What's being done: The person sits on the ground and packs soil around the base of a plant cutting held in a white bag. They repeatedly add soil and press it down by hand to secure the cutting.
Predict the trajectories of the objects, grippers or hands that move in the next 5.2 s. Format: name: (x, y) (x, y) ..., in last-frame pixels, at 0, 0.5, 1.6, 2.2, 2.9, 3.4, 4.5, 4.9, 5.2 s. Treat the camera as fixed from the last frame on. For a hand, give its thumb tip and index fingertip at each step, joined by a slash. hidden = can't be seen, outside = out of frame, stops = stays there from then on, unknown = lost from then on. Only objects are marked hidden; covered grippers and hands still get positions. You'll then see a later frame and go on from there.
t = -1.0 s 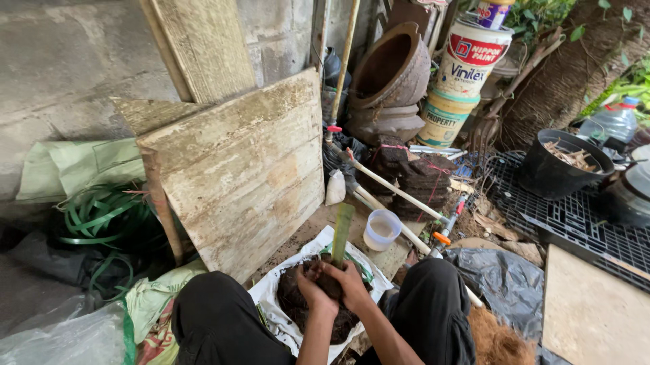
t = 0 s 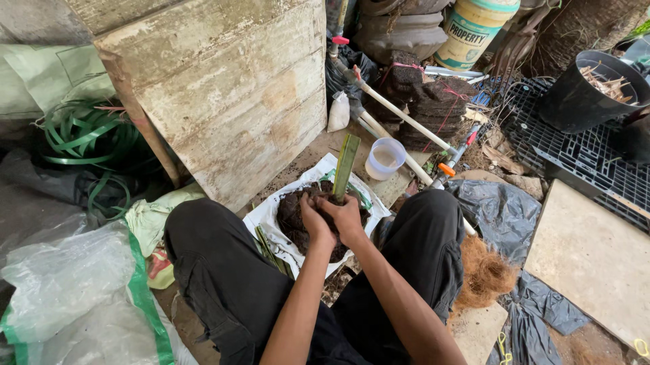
left hand: (302, 195)/(320, 197) (296, 195)/(312, 193) (302, 197)/(318, 193) (289, 197)/(306, 195) (288, 202)/(305, 196) (294, 199)/(310, 196) (302, 192)/(318, 189) (299, 195)/(316, 192) (303, 200)/(318, 192)
right hand: (319, 200)/(319, 197) (322, 199)/(317, 194) (313, 204)/(314, 200) (308, 210)/(312, 197) (316, 204)/(317, 196) (320, 201)/(318, 195) stops

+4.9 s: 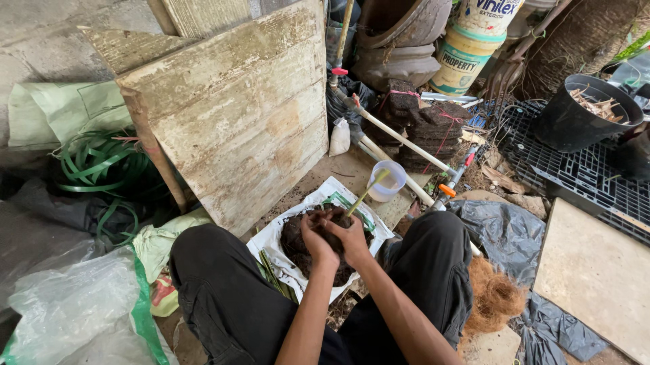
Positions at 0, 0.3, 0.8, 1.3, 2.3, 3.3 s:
green plant cutting with soil ball: (341, 222) (341, 226) (329, 216) (327, 219) (336, 218) (334, 222)
right hand: (325, 222)/(328, 215) (327, 221)/(327, 220) (319, 224)/(322, 211) (327, 221)/(324, 210) (332, 214)/(332, 210) (318, 230)/(321, 228)

